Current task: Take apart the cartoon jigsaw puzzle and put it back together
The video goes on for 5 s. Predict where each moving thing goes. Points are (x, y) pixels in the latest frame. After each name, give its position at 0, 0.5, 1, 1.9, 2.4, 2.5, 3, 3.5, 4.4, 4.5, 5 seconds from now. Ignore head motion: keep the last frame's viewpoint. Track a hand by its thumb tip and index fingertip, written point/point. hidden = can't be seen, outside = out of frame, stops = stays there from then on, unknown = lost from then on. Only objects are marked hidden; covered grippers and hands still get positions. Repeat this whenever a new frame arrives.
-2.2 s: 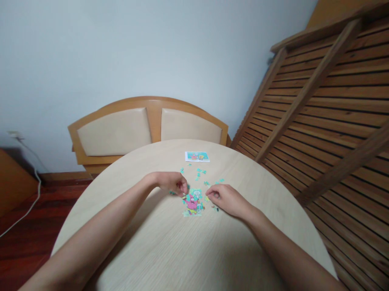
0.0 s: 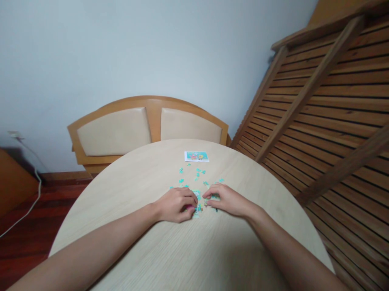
yellow puzzle piece: hidden (210, 197) (209, 197) (204, 198) (204, 198) (204, 198) (203, 200) (210, 197) (210, 201) stops
left hand: (193, 210)/(197, 212) (195, 226)/(208, 210) (191, 218)/(198, 213) (195, 209)/(200, 208) (196, 209)/(201, 203) (195, 208)/(199, 202) (196, 209)/(202, 206) (199, 224)/(209, 208) stops
right hand: (205, 203)/(202, 200) (209, 199)/(206, 196) (209, 200)/(208, 197) (205, 197)/(202, 196) (204, 197)/(202, 197) (203, 197)/(203, 198) (204, 199)/(202, 199) (213, 194)/(206, 197) (210, 199)/(210, 200) stops

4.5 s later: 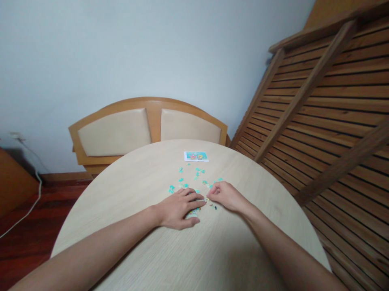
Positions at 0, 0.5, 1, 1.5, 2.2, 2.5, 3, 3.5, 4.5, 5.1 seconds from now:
yellow and white puzzle piece: hidden hidden hidden hidden (223, 187) (223, 187) (221, 186) (221, 185) (206, 197) (206, 199)
left hand: (198, 224)/(208, 205) (198, 223)/(208, 204) (198, 223)/(208, 205) (198, 223)/(209, 205) (198, 222)/(210, 205) (199, 218)/(208, 204) (194, 205)/(198, 201) (194, 204)/(200, 201) (195, 206)/(200, 204) (197, 216)/(209, 205)
right hand: (210, 196)/(210, 198) (208, 197)/(209, 200) (209, 197)/(210, 200) (212, 195)/(211, 198) (228, 196)/(227, 197) (229, 188)/(226, 188) (223, 187)/(221, 186) (223, 185)/(222, 183) (208, 199)/(205, 201) (210, 199)/(206, 200)

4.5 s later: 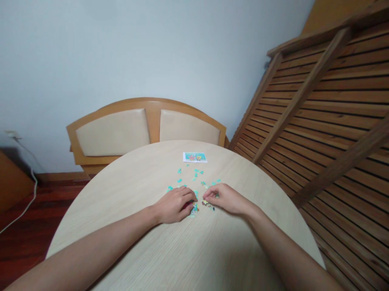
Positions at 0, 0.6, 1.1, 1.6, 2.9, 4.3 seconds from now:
left hand: (193, 206)/(198, 204) (194, 217)/(206, 206) (194, 224)/(209, 209) (196, 226)/(208, 210) (190, 215)/(199, 208) (190, 212)/(195, 206)
right hand: (205, 199)/(203, 202) (208, 199)/(204, 201) (207, 202)/(203, 203) (207, 201)/(204, 205) (213, 211)/(207, 209) (202, 206)/(203, 203)

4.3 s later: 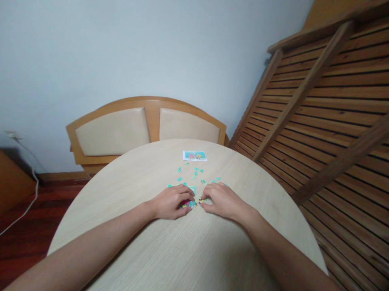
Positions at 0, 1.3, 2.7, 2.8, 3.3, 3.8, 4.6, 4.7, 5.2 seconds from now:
teal puzzle piece with black patch: hidden (212, 210) (203, 209) stops
teal puzzle piece: hidden hidden hidden hidden hidden (220, 199) (211, 200) stops
left hand: (190, 210)/(194, 204) (194, 219)/(202, 206) (193, 217)/(202, 208) (193, 216)/(203, 207) (193, 216)/(203, 207) (193, 218)/(203, 210) (192, 213)/(202, 205) stops
right hand: (201, 204)/(202, 201) (214, 215)/(208, 207) (202, 213)/(201, 208) (202, 212)/(203, 210) (210, 206)/(210, 211) (225, 197)/(224, 199) (216, 200)/(210, 201) (214, 200)/(211, 199) (211, 205)/(211, 198)

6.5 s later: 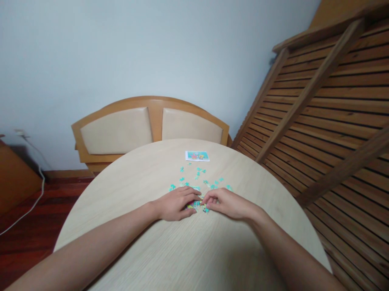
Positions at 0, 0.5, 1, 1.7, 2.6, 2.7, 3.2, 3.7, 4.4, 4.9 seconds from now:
left hand: (196, 213)/(203, 204) (196, 213)/(207, 205) (196, 214)/(206, 205) (195, 214)/(206, 205) (196, 214)/(208, 206) (195, 214)/(208, 205) (197, 215)/(207, 204) (202, 219)/(209, 205) stops
right hand: (206, 206)/(203, 207) (210, 197)/(209, 199) (210, 197)/(207, 198) (214, 196)/(210, 197) (215, 207)/(210, 201) (213, 207)/(209, 201) (211, 203)/(208, 207) (226, 205)/(224, 202) (211, 189)/(206, 181) (211, 196)/(208, 197)

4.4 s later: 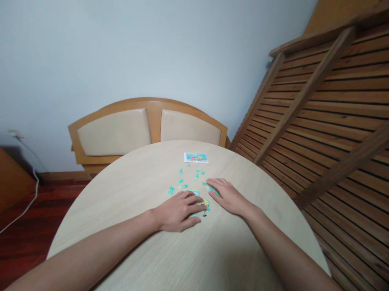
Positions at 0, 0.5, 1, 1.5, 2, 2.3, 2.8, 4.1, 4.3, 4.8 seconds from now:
teal puzzle piece: hidden (208, 197) (209, 197) (211, 200) (213, 203) (212, 205) (211, 206) stops
right hand: (209, 192)/(205, 183) (210, 199)/(207, 199) (212, 197)/(203, 198) (213, 201)/(209, 199) (218, 206)/(210, 202) (214, 206)/(214, 203) (213, 209)/(214, 205) (207, 197)/(206, 198) (199, 182)/(197, 180) (186, 172)/(185, 167)

